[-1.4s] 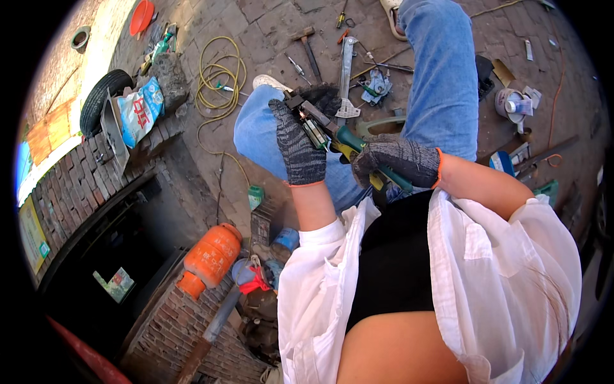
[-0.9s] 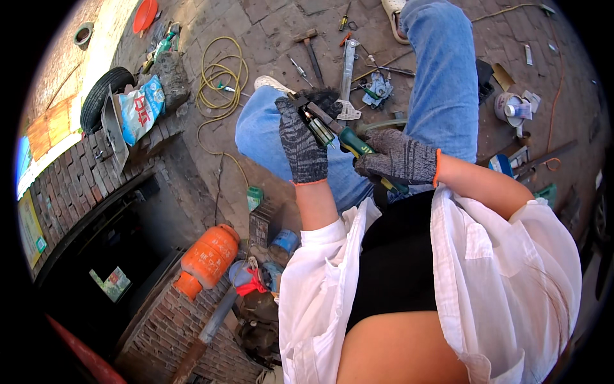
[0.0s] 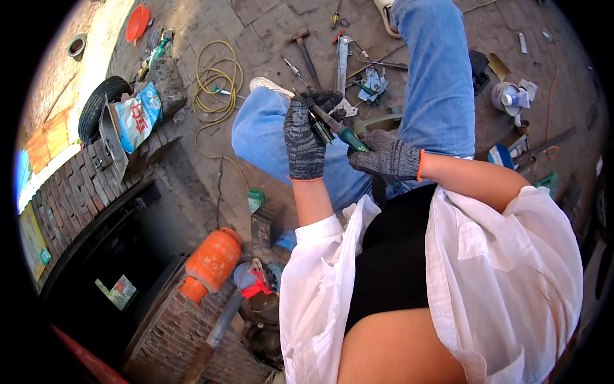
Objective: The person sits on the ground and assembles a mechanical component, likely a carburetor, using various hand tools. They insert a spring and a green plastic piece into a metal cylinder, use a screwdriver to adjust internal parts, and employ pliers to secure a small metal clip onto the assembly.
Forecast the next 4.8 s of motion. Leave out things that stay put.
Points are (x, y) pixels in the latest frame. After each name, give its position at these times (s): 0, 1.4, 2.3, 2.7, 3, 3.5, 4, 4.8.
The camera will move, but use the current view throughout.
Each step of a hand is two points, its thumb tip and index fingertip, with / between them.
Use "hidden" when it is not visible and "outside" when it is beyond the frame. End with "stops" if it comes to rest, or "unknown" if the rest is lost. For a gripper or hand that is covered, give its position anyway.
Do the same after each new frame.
green and steel motor armature with worm shaft: (320, 130) (303, 134) (216, 31) (241, 27) (244, 23) (239, 10) (245, 4) outside
pliers with green and yellow handles: (343, 133) (358, 101) (333, 12) outside stops
rusty hammer with dark handle: (305, 54) (305, 54) (305, 54) (305, 54) (308, 53) (311, 57) (304, 42) outside
small black plastic brush holder with metal contacts: hidden hidden (212, 27) (239, 25) (242, 23) (239, 5) outside outside
left hand: (297, 100)/(314, 94) (318, 108)/(326, 93) (287, 68)/(300, 62) (289, 61)/(295, 60) (294, 63)/(294, 63) (277, 38)/(273, 40) (272, 17)/(265, 21) (288, 73)/(288, 79)
right hand: (350, 162)/(363, 164) (344, 115)/(343, 112) (324, 25)/(338, 19) (312, 63)/(324, 58) (312, 74)/(322, 70) (313, 79)/(324, 74) (319, 49)/(316, 57) outside

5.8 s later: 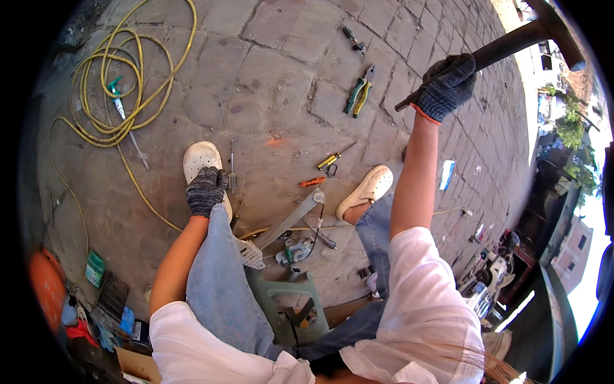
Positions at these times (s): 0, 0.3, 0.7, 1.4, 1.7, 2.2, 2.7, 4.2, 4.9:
rusty hammer with dark handle: (499, 50) (371, 73) (429, 86) (366, 120) (353, 95) (502, 60) (341, 65) (322, 98) (288, 113)
small black plastic brush holder with metal contacts: (359, 47) (359, 47) (359, 47) (359, 47) (359, 47) (359, 47) (359, 47) (359, 47) (370, 27)
right hand: (459, 62)/(442, 61) (363, 80)/(361, 92) (413, 98)/(398, 104) (351, 140)/(345, 150) (349, 110)/(342, 122) (474, 73)/(454, 69) (335, 77)/(336, 92) (316, 118)/(318, 131) (356, 39)/(357, 31)

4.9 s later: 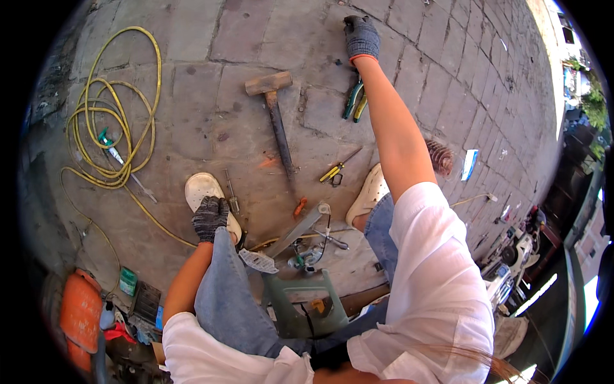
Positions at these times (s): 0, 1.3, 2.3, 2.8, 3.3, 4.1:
small black plastic brush holder with metal contacts: (349, 20) outside outside outside outside outside
left hand: (223, 202)/(217, 203) outside outside outside outside outside
right hand: (345, 27)/(345, 17) outside outside outside outside outside

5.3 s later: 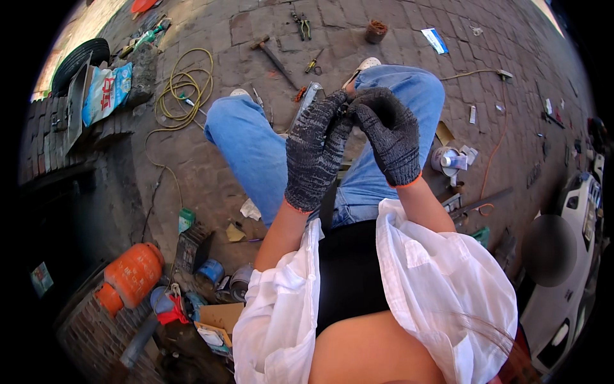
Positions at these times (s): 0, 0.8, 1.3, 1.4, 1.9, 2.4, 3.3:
small black plastic brush holder with metal contacts: (345, 108) (354, 123) (277, 82) (262, 65) (251, 25) (226, 29) (251, 20)
left hand: (347, 121)/(342, 97) (346, 132)/(355, 113) (271, 89)/(279, 74) (252, 69)/(260, 59) (245, 21)/(250, 24) (224, 24)/(227, 30) (250, 18)/(249, 23)
right hand: (359, 110)/(357, 105) (389, 93)/(371, 86) (412, 41)/(401, 37) (408, 16)/(403, 15) (388, 35)/(393, 38) (395, 25)/(394, 35) (296, 23)/(301, 22)

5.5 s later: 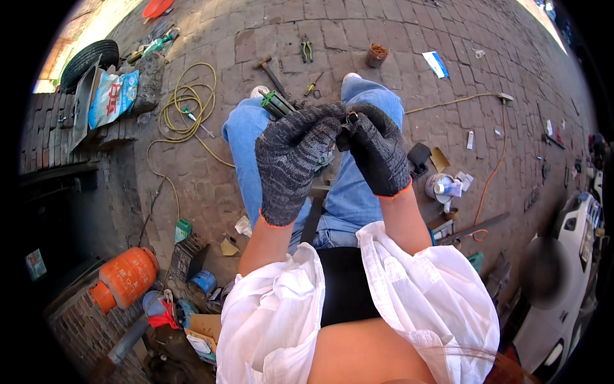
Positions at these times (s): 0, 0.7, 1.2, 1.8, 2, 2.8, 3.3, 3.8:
green and steel motor armature with worm shaft: (278, 106) (279, 104) (275, 102) (272, 91) (276, 90) (257, 110) (252, 115) (291, 134)
small black plastic brush holder with metal contacts: (349, 119) (350, 133) (339, 112) (408, 81) hidden hidden hidden hidden
left hand: (332, 128)/(331, 110) (341, 133)/(333, 106) (321, 122)/(320, 106) (297, 121)/(306, 92) (306, 117)/(306, 81) (302, 125)/(303, 98) (291, 121)/(289, 100) (298, 123)/(299, 105)
right hand: (357, 120)/(342, 115) (355, 134)/(360, 119) (347, 122)/(342, 105) (415, 88)/(413, 81) (434, 99)/(452, 89) (310, 142)/(313, 122) (298, 143)/(304, 118) (314, 155)/(312, 130)

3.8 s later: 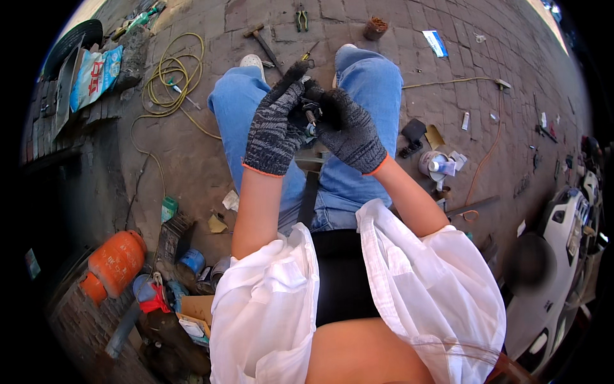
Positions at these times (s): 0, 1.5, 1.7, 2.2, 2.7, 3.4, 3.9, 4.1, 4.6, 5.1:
green and steel motor armature with worm shaft: (301, 98) hidden hidden (305, 81) (300, 78) (277, 39) (276, 48) (278, 48) (311, 38) hidden
left hand: (301, 89)/(302, 70) (300, 88)/(299, 54) (288, 87)/(288, 51) (295, 57)/(283, 34) (293, 60)/(284, 43) (297, 57)/(286, 34) (300, 61)/(296, 44) (317, 62)/(310, 38) (337, 53)/(337, 36) (329, 48)/(339, 37)
right hand: (318, 125)/(317, 97) (314, 106)/(300, 105) (299, 108)/(285, 90) (313, 99)/(307, 76) (308, 91)/(308, 75) (302, 92)/(316, 73) (304, 86)/(319, 69) (325, 88)/(328, 71) (340, 76)/(344, 67) (322, 60)/(321, 61)

